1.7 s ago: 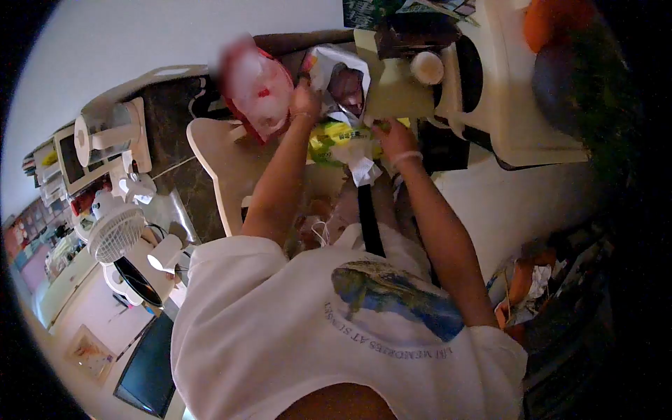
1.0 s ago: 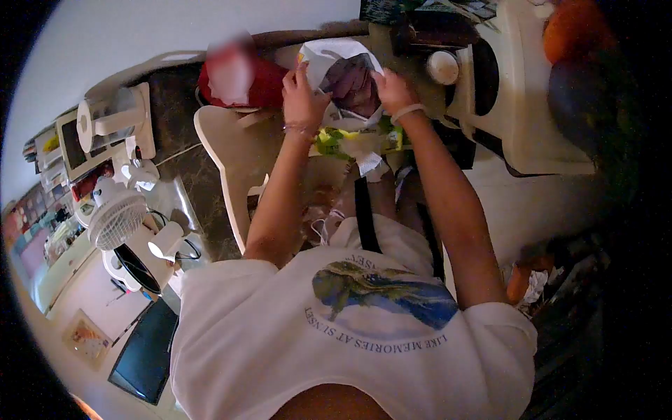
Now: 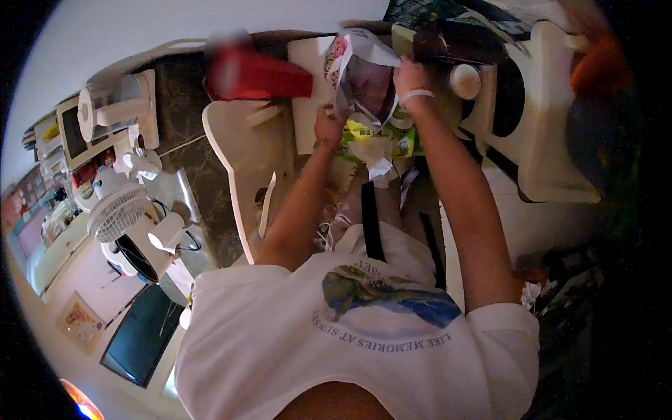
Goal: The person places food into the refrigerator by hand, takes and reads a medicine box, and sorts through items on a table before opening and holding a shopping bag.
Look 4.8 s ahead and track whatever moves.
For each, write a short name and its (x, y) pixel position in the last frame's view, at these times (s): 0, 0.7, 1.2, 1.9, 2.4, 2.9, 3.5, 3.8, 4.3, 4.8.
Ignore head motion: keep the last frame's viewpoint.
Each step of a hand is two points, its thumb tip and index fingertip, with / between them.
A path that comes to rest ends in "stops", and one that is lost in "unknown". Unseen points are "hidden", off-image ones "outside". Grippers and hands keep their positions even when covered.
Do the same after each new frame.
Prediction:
white cartoon-print shopping bag: (360, 76) (345, 79) (351, 82) (354, 89) (368, 94) (363, 92) (362, 75) (367, 82) (370, 81) (375, 82)
left hand: (347, 111)/(330, 106) (319, 108)/(302, 102) (339, 128)/(322, 115) (321, 109)/(307, 100) (323, 95)/(336, 93) (316, 95)/(333, 90) (308, 97)/(320, 87) (308, 99)/(313, 97) (308, 94)/(317, 100) (315, 103)/(321, 95)
right hand: (399, 65)/(401, 65) (404, 56)/(398, 43) (356, 121)/(357, 105) (367, 131)/(376, 127) (366, 144)/(371, 132) (372, 144)/(377, 143) (375, 121)/(376, 116) (406, 111)/(408, 111) (411, 102)/(410, 105) (436, 81)/(435, 75)

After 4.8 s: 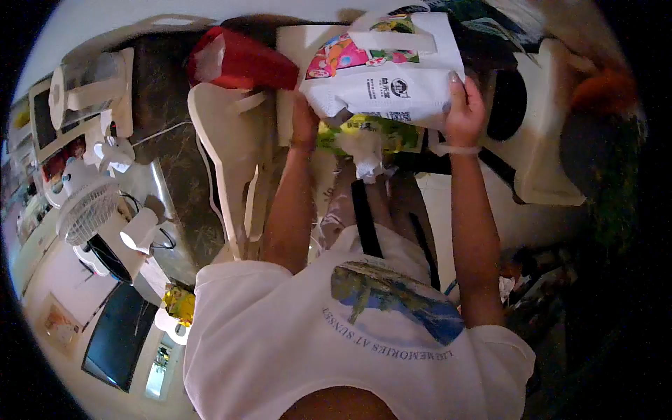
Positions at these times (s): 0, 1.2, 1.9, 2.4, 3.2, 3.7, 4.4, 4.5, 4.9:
white cartoon-print shopping bag: (382, 73) (380, 72) (373, 73) (373, 75) (376, 73) (373, 70) (370, 80) (377, 84) (475, 216)
left hand: (311, 91)/(317, 84) (318, 97)/(316, 90) (309, 88)/(306, 97) (320, 97)/(319, 92) (324, 96)/(313, 74) (314, 90)/(305, 81) (290, 103)/(281, 103) (288, 108)/(278, 108) (318, 161)/(273, 137)
right hand: (452, 80)/(449, 74) (435, 109)/(434, 105) (434, 96)/(436, 88) (420, 90)/(426, 84) (426, 88)/(422, 58) (415, 68)/(412, 50) (446, 94)/(444, 83) (460, 101)/(458, 92) (523, 218)/(526, 219)

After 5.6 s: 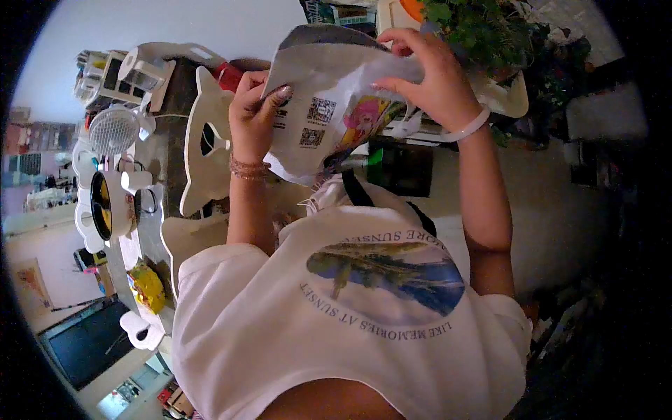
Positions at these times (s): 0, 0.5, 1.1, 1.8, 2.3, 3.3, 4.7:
white cartoon-print shopping bag: (334, 103) (371, 165) (394, 148) (403, 156) (424, 171) (418, 172) (413, 204)
left hand: (287, 90)/(286, 80) (336, 125)/(330, 118) (367, 124)/(373, 102) (364, 180)/(341, 138) (372, 176)/(367, 160) (319, 192)/(308, 167) (371, 235)/(385, 221)
right hand: (386, 83)/(387, 49) (394, 183)/(388, 152) (417, 143)/(433, 126) (440, 142)/(464, 137) (448, 213)/(482, 196) (535, 200)/(542, 186) (478, 218)/(481, 193)

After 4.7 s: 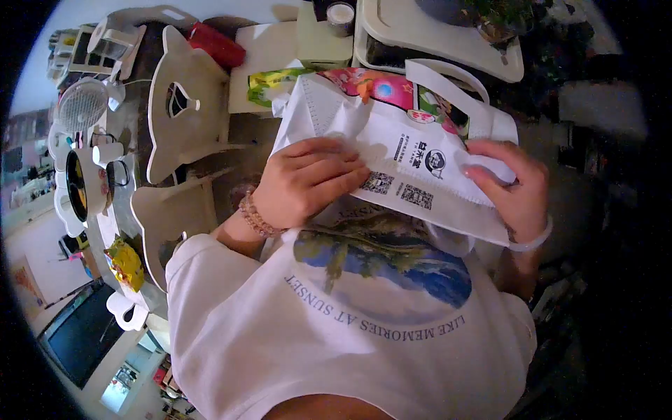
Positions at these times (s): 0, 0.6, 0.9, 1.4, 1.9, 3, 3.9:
white cartoon-print shopping bag: (397, 152) (401, 165) (398, 168) (394, 156) (399, 155) (416, 148) (405, 148)
left hand: (346, 189)/(362, 173) (313, 133)/(316, 94) (298, 138)/(302, 124) (292, 178)/(291, 163) (300, 178)/(301, 148) (339, 133)/(351, 123) (345, 134)/(348, 107)
right hand: (474, 174)/(479, 144) (485, 196)/(492, 189) (491, 197)/(505, 197) (484, 212)/(496, 214) (484, 217)/(496, 220) (461, 232)/(467, 237) (456, 209)/(456, 194)

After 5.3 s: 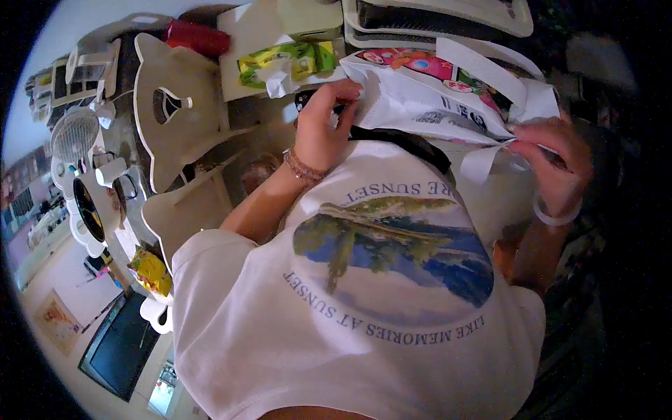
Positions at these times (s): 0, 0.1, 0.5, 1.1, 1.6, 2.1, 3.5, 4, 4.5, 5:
white cartoon-print shopping bag: (436, 100) (443, 98) (446, 85) (466, 111) (472, 99) (468, 91) outside outside (249, 17) (263, 20)
left hand: (353, 107)/(352, 87) (362, 109)/(362, 90) (373, 118)/(370, 61) (364, 114)/(364, 82) (370, 98)/(370, 80) (384, 87)/(371, 68) (248, 26)/(246, 20) (232, 55)/(248, 30) (156, 107)/(164, 79) unknown
right hand: (518, 145)/(525, 133) (522, 148)/(529, 139) (544, 147)/(557, 139) (552, 135)/(570, 131) (550, 57)/(565, 42) (507, 27)/(515, 9) (596, 158)/(602, 69) (455, 109)/(481, 14) (438, 81)/(458, 46) (477, 116)/(475, 74)

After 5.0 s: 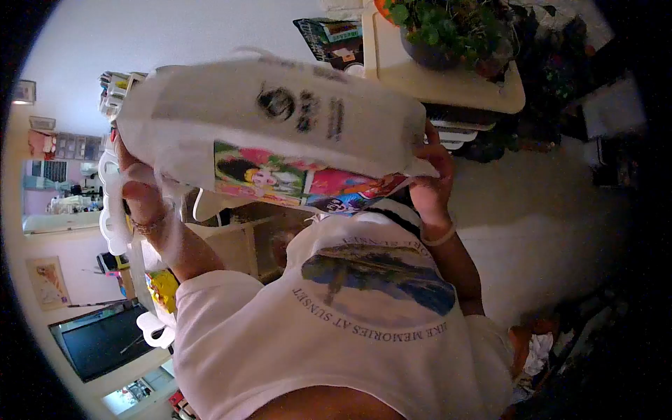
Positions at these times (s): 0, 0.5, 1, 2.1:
white cartoon-print shopping bag: (278, 128) (294, 160) (278, 180) (304, 185)
left hand: (130, 167)/(131, 127) (193, 185)/(189, 164) (252, 223)/(246, 206) (247, 226)/(271, 190)
right hand: (411, 180)/(415, 152) (382, 197)/(401, 147) (349, 223)/(333, 172) (380, 176)/(383, 130)

